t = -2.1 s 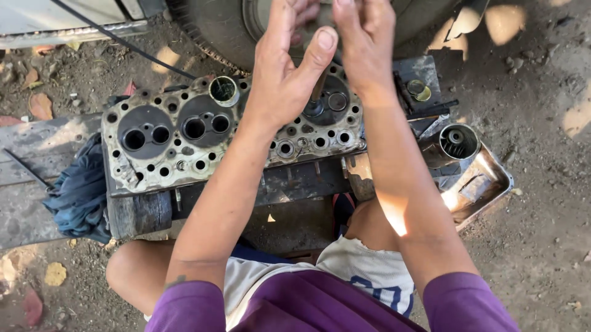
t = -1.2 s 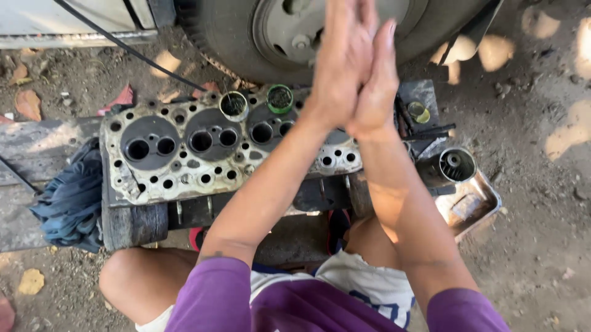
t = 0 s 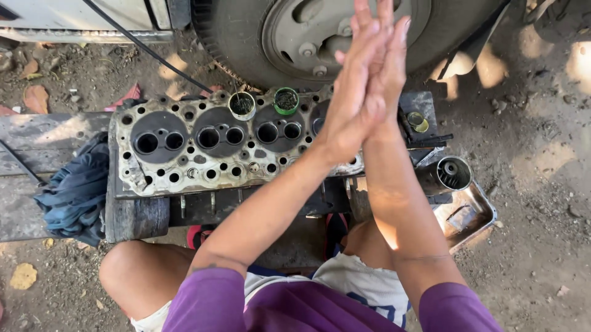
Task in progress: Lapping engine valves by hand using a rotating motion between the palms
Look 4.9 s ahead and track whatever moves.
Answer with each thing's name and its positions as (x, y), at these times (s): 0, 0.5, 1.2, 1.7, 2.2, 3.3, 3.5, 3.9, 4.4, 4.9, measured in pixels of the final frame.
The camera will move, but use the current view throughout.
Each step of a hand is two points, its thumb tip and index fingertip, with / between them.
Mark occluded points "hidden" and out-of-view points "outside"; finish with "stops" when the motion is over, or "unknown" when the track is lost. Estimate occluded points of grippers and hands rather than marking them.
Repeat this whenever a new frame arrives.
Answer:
wooden valve lapping stick with suction cup: hidden (334, 103) (331, 111) hidden hidden (335, 125) (334, 124) (332, 121) (329, 117) hidden
left hand: (374, 78)/(383, 13) (390, 99)/(386, 30) (372, 43)/outside (389, 84)/(387, 17) (380, 92)/(381, 20) (385, 74)/(384, 11) (382, 89)/(388, 27) (358, 37)/outside (337, 18)/outside (380, 107)/(389, 43)
right hand: (403, 30)/outside (389, 42)/(353, 5) (387, 47)/(353, 30) (399, 39)/outside (410, 26)/outside (396, 35)/outside (398, 35)/outside (395, 41)/outside (374, 45)/(350, 4) (398, 32)/outside

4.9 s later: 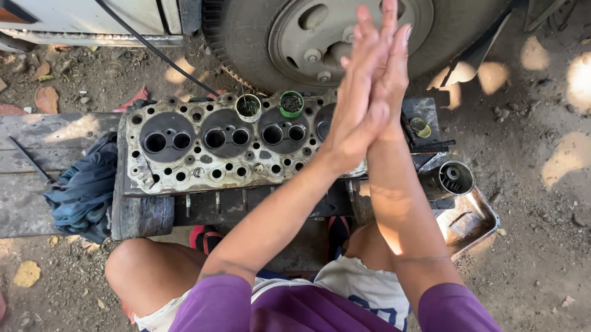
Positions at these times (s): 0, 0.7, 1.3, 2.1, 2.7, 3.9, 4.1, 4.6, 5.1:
wooden valve lapping stick with suction cup: hidden hidden (333, 119) (335, 104) hidden hidden hidden hidden (336, 112)
left hand: (383, 110)/(392, 48) (384, 80)/(387, 14) (367, 48)/outside (387, 84)/(384, 30) (384, 121)/(388, 53) (360, 44)/outside (369, 75)/(365, 10) (382, 99)/(390, 33) (366, 55)/outside
right hand: (400, 38)/outside (395, 47)/(365, 13) (382, 49)/(356, 11) (382, 46)/(353, 8) (398, 44)/(376, 6) (384, 43)/(364, 1) (388, 47)/(363, 10) (398, 45)/(375, 8) (380, 58)/(348, 28)

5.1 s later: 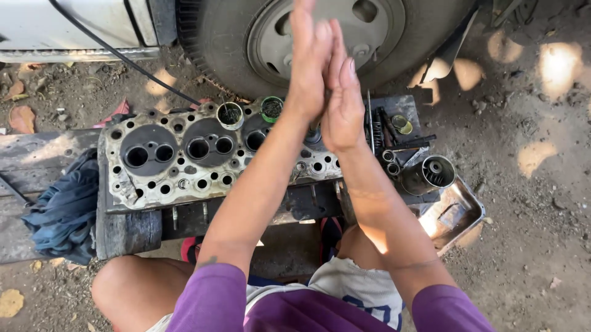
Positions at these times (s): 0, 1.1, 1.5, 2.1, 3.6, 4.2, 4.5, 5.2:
left hand: (343, 59)/(332, 2) (370, 82)/(358, 24) (361, 72)/(349, 15) (370, 102)/(356, 42) (369, 99)/(350, 39) (365, 93)/(355, 35) (363, 71)/(352, 24) (361, 97)/(362, 33)
right hand: (357, 62)/(325, 34) (360, 55)/(344, 19) (358, 57)/(340, 24) (364, 53)/(348, 17) (362, 47)/(345, 12) (351, 58)/(331, 25) (356, 49)/(339, 14) (370, 44)/(351, 12)

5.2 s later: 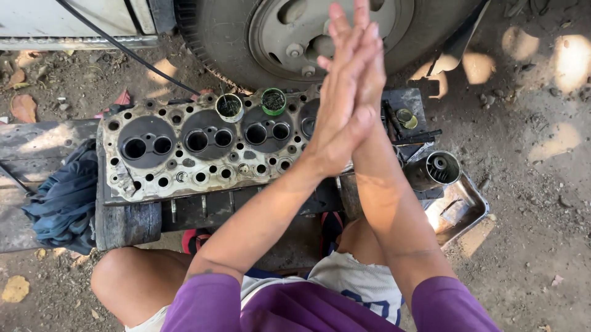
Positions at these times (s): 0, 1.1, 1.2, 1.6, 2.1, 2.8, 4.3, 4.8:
wooden valve lapping stick with suction cup: hidden hidden hidden hidden (324, 121) (318, 116) (328, 112) (314, 106)
left hand: (365, 90)/(367, 22) (358, 86)/(366, 22) (353, 52)/outside (357, 51)/outside (363, 59)/outside (370, 93)/(371, 28) (343, 36)/outside (326, 8)/outside
right hand: (375, 33)/outside (371, 29)/outside (357, 36)/outside (358, 37)/(334, 3) (362, 42)/(323, 21) (358, 42)/(328, 10) (368, 47)/(336, 10) (357, 28)/outside

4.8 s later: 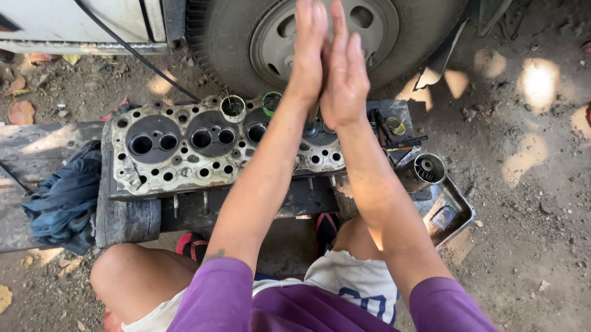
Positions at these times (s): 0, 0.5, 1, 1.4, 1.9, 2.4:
wooden valve lapping stick with suction cup: (315, 107) (318, 114) (321, 121) (323, 126) (324, 118) (326, 102)
left hand: (326, 21)/outside (373, 115)/(371, 56) (362, 91)/(357, 28) (332, 49)/(321, 3) (332, 37)/outside (271, 247)/(274, 236)
right hand: (353, 39)/(331, 6) (373, 44)/(347, 10) (362, 47)/(341, 15) (350, 56)/(331, 23) (363, 62)/(327, 33) (331, 83)/(321, 66)

